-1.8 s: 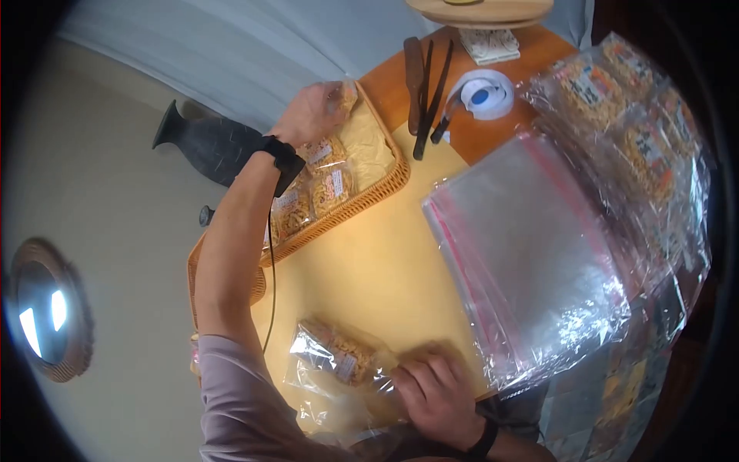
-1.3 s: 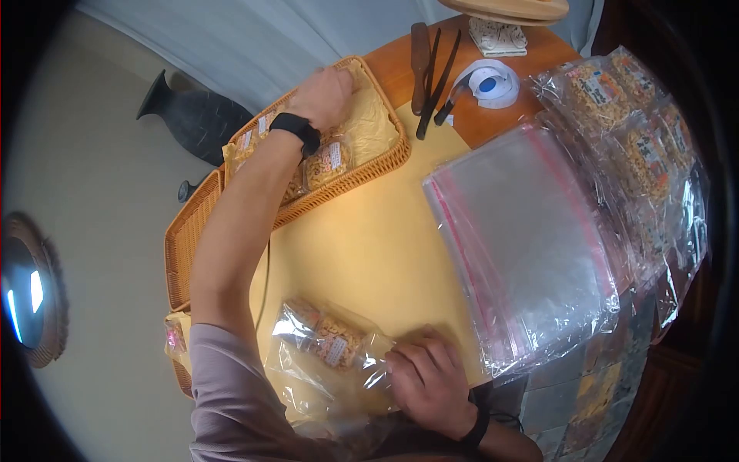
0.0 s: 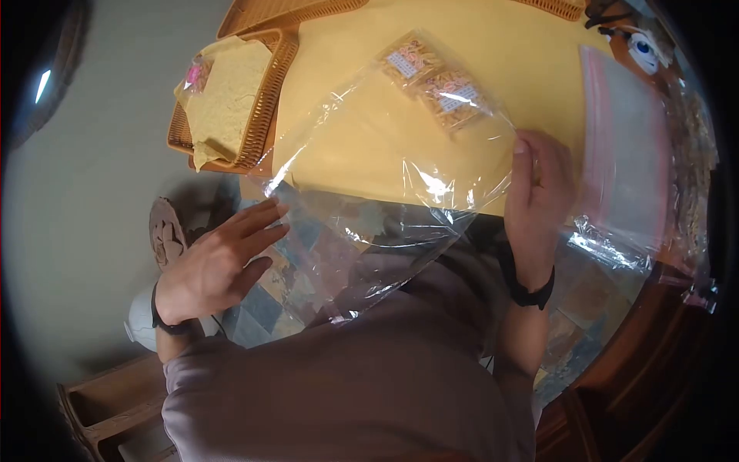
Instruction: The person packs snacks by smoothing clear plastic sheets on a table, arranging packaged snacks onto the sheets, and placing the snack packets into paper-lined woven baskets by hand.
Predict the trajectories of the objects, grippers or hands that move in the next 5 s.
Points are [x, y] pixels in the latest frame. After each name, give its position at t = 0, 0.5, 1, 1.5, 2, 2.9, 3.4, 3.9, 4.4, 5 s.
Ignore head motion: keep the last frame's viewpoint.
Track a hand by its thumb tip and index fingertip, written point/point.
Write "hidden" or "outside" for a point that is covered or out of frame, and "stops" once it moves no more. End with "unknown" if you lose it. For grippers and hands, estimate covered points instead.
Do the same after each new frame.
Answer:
clear plastic bag: [381, 179] [395, 160] [394, 167] [390, 153] [387, 160] [412, 176] [433, 145] [428, 140] [428, 144] [456, 172]
square snack packet with white label: [451, 99] [451, 99] [458, 92] [434, 141] [404, 193] outside outside outside outside hidden
left hand: [263, 267]/[282, 236] [382, 191]/[420, 135] [435, 202]/[439, 106] [428, 200]/[436, 135] [387, 225]/[397, 169] unknown
right hand: [524, 144]/[522, 136] [514, 149]/[518, 115] [505, 155]/[515, 111] [502, 154]/[513, 115] [501, 153]/[509, 119] [498, 151]/[510, 118] [499, 152]/[514, 118] [496, 154]/[509, 120] [494, 160]/[508, 124] [482, 162]/[497, 155]

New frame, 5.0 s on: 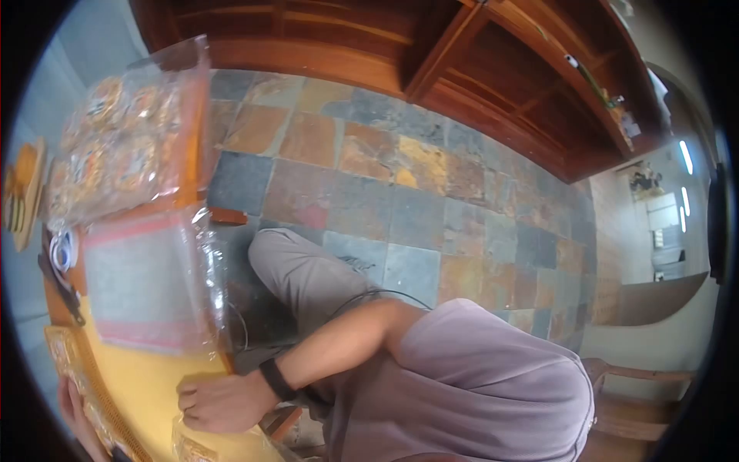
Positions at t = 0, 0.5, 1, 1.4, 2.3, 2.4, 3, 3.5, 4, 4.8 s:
clear plastic bag: [231, 445] outside outside outside [236, 461] [240, 461] outside outside outside outside
square snack packet with white label: [199, 450] [199, 450] [199, 450] [199, 450] [180, 451] [202, 459] hidden [61, 348] [67, 345] [66, 343]
left hand: [70, 385]/[64, 374] outside outside outside [201, 452]/outside outside unknown
right hand: [215, 429]/[205, 417] [210, 421]/[190, 415] [201, 422]/[175, 419] [200, 419]/[173, 416] [198, 419]/[175, 415] [196, 417]/[174, 413] [199, 421]/[174, 417] stops

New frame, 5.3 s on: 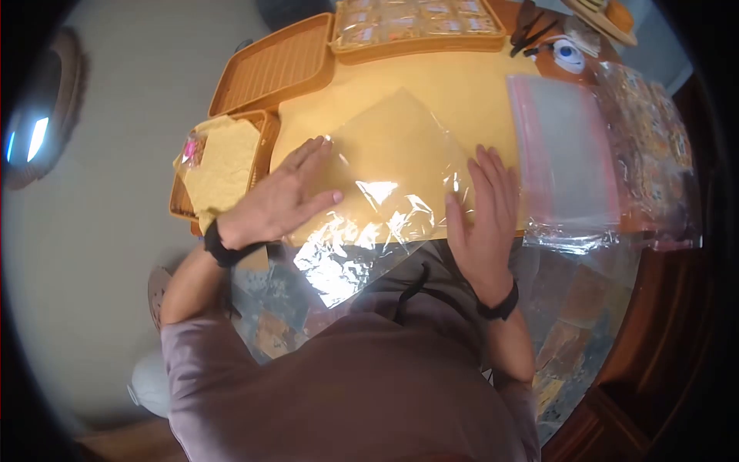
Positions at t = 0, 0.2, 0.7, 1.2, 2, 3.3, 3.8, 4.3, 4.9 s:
clear plastic bag: [375, 194] [372, 197] [381, 188] [388, 184] [399, 178] [362, 163] stops
left hand: [339, 196]/[327, 145] [352, 195]/[330, 149] [425, 143]/[405, 93] unknown
right hand: [452, 200]/[468, 166] [424, 232]/[443, 188] [428, 241]/[454, 190] [371, 333]/[360, 292] [427, 227]/[473, 172] [503, 426]/[488, 427] [438, 423]/[441, 420] [443, 431]/[456, 422] [443, 416]/[466, 406]

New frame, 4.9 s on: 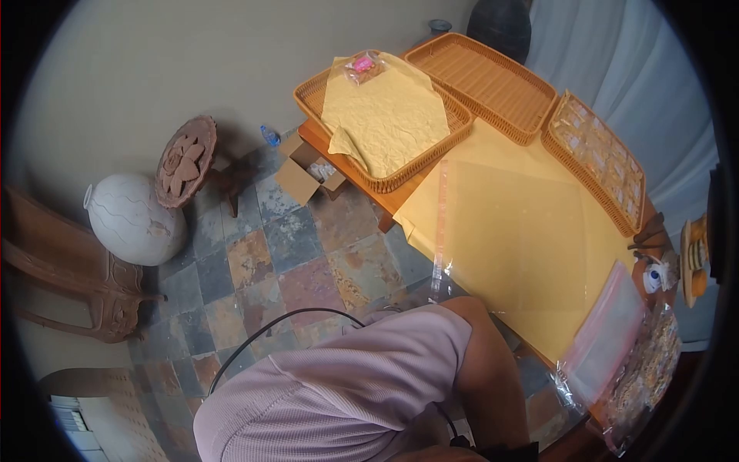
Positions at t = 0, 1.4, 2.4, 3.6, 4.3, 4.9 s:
clear plastic bag: [514, 237] [514, 237] [515, 261] [579, 327] [604, 346] [614, 333]
left hand: [585, 452]/[583, 457] [576, 251]/[564, 267] [434, 382]/[445, 379] [506, 360]/[509, 360] [586, 358]/[604, 324] [611, 326]/[621, 295]
right hand: [533, 456]/[526, 456] outside [486, 315]/[501, 295] [583, 378]/[592, 365] [594, 401]/[596, 394] [579, 361]/[605, 351]

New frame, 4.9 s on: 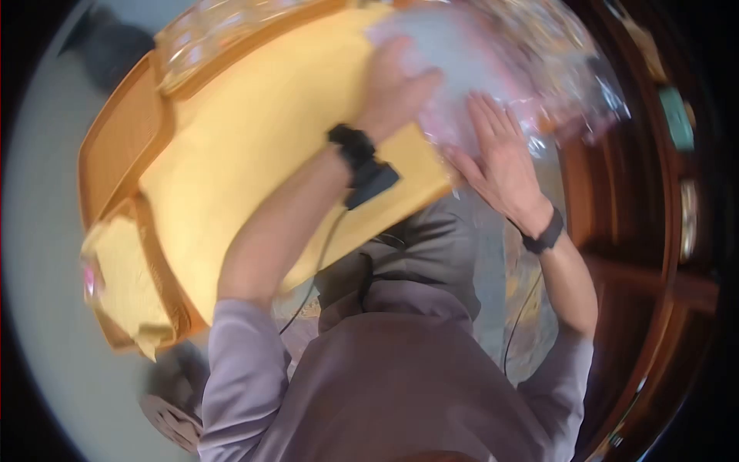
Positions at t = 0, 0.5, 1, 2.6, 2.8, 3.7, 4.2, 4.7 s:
clear plastic bag: [456, 75] [430, 91] [400, 87] hidden hidden [324, 217] [305, 200] [306, 152]
left hand: [444, 74]/[411, 40] [411, 26]/outside [313, 115]/outside [345, 264]/[365, 219] [363, 270]/[372, 244] [316, 216]/[296, 211] [193, 224]/[209, 233] [171, 214]/[191, 214]
right hand: [464, 144]/[474, 101] [515, 95]/[505, 87] [501, 48]/[462, 37] [383, 228]/[379, 222] [350, 241]/[356, 206] [407, 148]/[395, 137] [392, 14]/[385, 24] [417, 6]/[421, 1]

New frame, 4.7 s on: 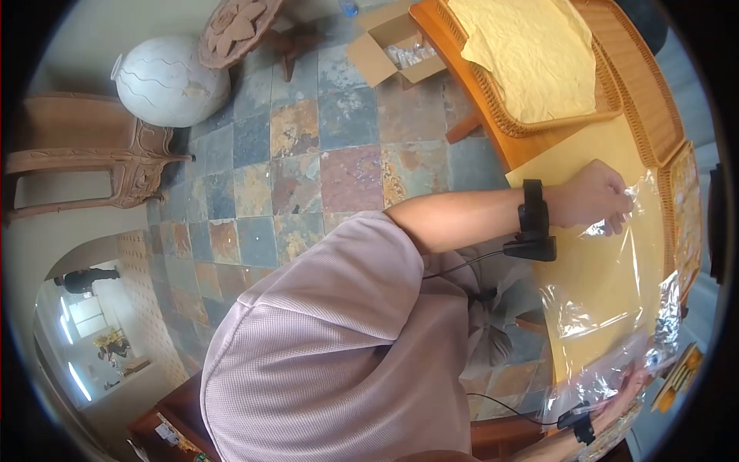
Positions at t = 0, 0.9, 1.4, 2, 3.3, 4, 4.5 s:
clear plastic bag: [606, 295] [604, 259] [607, 284] [619, 308] [613, 313] [641, 292] [615, 304]
left hand: [632, 203]/[621, 213] [571, 356]/[571, 342] [571, 328]/[576, 323] [585, 305]/[592, 312] [557, 298]/[589, 298] [650, 221]/[648, 211] [585, 258]/[613, 270]
right hand: [643, 369]/[643, 363] [598, 359]/[591, 351] [570, 351]/[574, 338] [534, 368]/[535, 352] [537, 385]/[563, 378] [615, 343]/[629, 328] [612, 351]/[624, 340]

